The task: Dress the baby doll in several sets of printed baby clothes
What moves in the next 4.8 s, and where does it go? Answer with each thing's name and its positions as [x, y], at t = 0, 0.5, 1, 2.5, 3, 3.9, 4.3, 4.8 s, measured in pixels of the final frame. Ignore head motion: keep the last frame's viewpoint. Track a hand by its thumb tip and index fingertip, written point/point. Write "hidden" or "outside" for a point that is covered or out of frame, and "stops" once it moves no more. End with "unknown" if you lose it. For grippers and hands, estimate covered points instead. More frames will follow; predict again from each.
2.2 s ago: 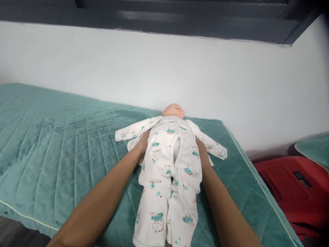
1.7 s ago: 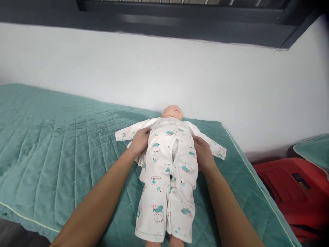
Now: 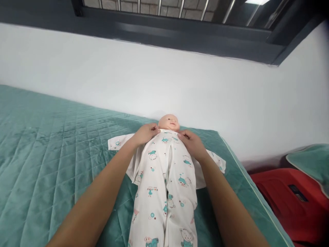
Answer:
white printed baby pants: [166, 184] [165, 191] [165, 198] outside outside [166, 218] [173, 200] [173, 207]
left hand: [161, 130]/[157, 134] [156, 136]/[163, 132] [140, 179]/[148, 167] outside outside [144, 193]/[150, 183] [158, 183]/[163, 166] [150, 186]/[156, 183]
right hand: [179, 133]/[180, 138] [181, 139]/[175, 134] unknown

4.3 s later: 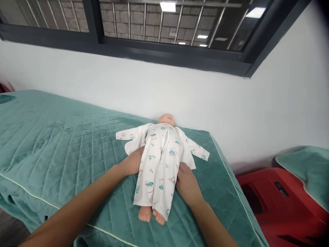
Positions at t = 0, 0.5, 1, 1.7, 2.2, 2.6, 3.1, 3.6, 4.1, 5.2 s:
white printed baby pants: [159, 168] [159, 171] [156, 174] stops
white printed baby shirt: [164, 136] [164, 136] [163, 139] [163, 139] [163, 140] [162, 141] [161, 142] [161, 142] [161, 142] [163, 146]
left hand: [151, 162]/[156, 151] [145, 165]/[150, 164] [125, 148]/[129, 146] [131, 151]/[129, 149] [129, 146]/[128, 153] [129, 146]/[128, 152] [131, 146]/[127, 154] [131, 146]/[128, 154] [130, 146]/[128, 153] [159, 136]/[161, 140]
right hand: [177, 174]/[170, 169] [181, 172]/[179, 179] [196, 169]/[193, 166] [194, 151]/[189, 149] [184, 151]/[186, 145] [177, 136]/[176, 138] [168, 123]/[170, 128] [162, 155]/[166, 140] [169, 162]/[164, 159] [167, 127]/[170, 131]

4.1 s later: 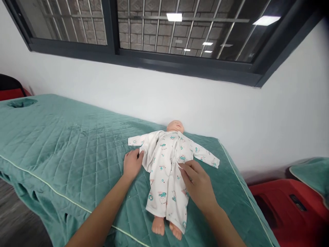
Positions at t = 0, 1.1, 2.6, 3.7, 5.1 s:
white printed baby shirt: [170, 148] [173, 149] [174, 155] [174, 154] [172, 152]
left hand: [142, 151]/[141, 158] [173, 143]/[174, 147] [175, 133]/[178, 131] [174, 135]/[177, 132] [175, 142]/[175, 142]
right hand: [183, 169]/[177, 166] [179, 134]/[181, 138] [178, 135]/[178, 133] [176, 137]/[178, 133] [176, 142]/[179, 143]

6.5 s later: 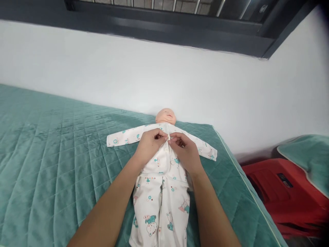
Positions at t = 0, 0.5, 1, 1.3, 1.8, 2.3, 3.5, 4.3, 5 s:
left hand: [168, 137]/[168, 138] [167, 138]/[170, 133] [164, 137]/[167, 134] [165, 136]/[167, 135] [165, 147]/[164, 151] [167, 153]/[165, 154] [168, 153]/[168, 153] [161, 158]/[166, 155] [163, 157]/[167, 148]
right hand: [170, 141]/[170, 136] [169, 142]/[167, 137] [170, 143]/[168, 137] [169, 143]/[172, 136] [167, 151]/[171, 156] [173, 146]/[174, 152] [174, 143]/[172, 154] [170, 145]/[170, 157] [167, 153]/[168, 153]

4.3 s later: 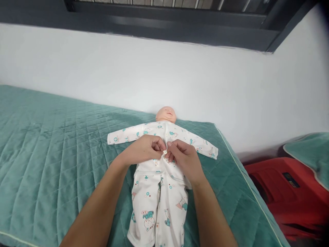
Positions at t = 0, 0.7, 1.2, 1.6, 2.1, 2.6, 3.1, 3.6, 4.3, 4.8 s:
left hand: [160, 155]/[164, 152] [161, 154]/[165, 145] [161, 157]/[163, 150] [153, 131]/[154, 130] [151, 154]/[150, 138] [137, 182]/[143, 166] [131, 181]/[132, 181] [114, 142]/[114, 131] [106, 136]/[109, 125] [107, 136]/[112, 127]
right hand: [169, 142]/[169, 155] [166, 150]/[167, 150] [171, 147]/[171, 147] [179, 140]/[179, 136] [168, 156]/[168, 138] [172, 196]/[170, 175] [163, 180]/[158, 179] [190, 152]/[196, 141] [207, 155]/[213, 149] [207, 155]/[212, 149]

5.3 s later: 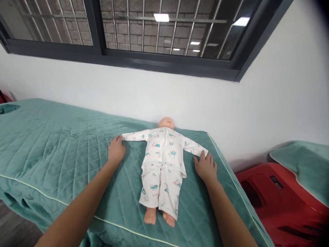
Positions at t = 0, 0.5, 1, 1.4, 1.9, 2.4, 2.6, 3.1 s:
white printed baby pants: [161, 186] [158, 184] [159, 187] [160, 188] [163, 185] [164, 186] [164, 189] [162, 193]
left hand: [122, 145]/[124, 137] [138, 206]/[143, 198] [138, 206]/[142, 205] [137, 220]/[143, 214] [162, 210]/[167, 206] [163, 208]/[167, 210] [159, 213]/[165, 212] [151, 196]/[156, 184]
right hand: [196, 157]/[204, 152] [159, 208]/[157, 203] [160, 209]/[153, 203] [165, 213]/[158, 213] [175, 218]/[178, 218] [179, 223]/[176, 225] [183, 229]/[180, 234] [182, 204]/[179, 209]

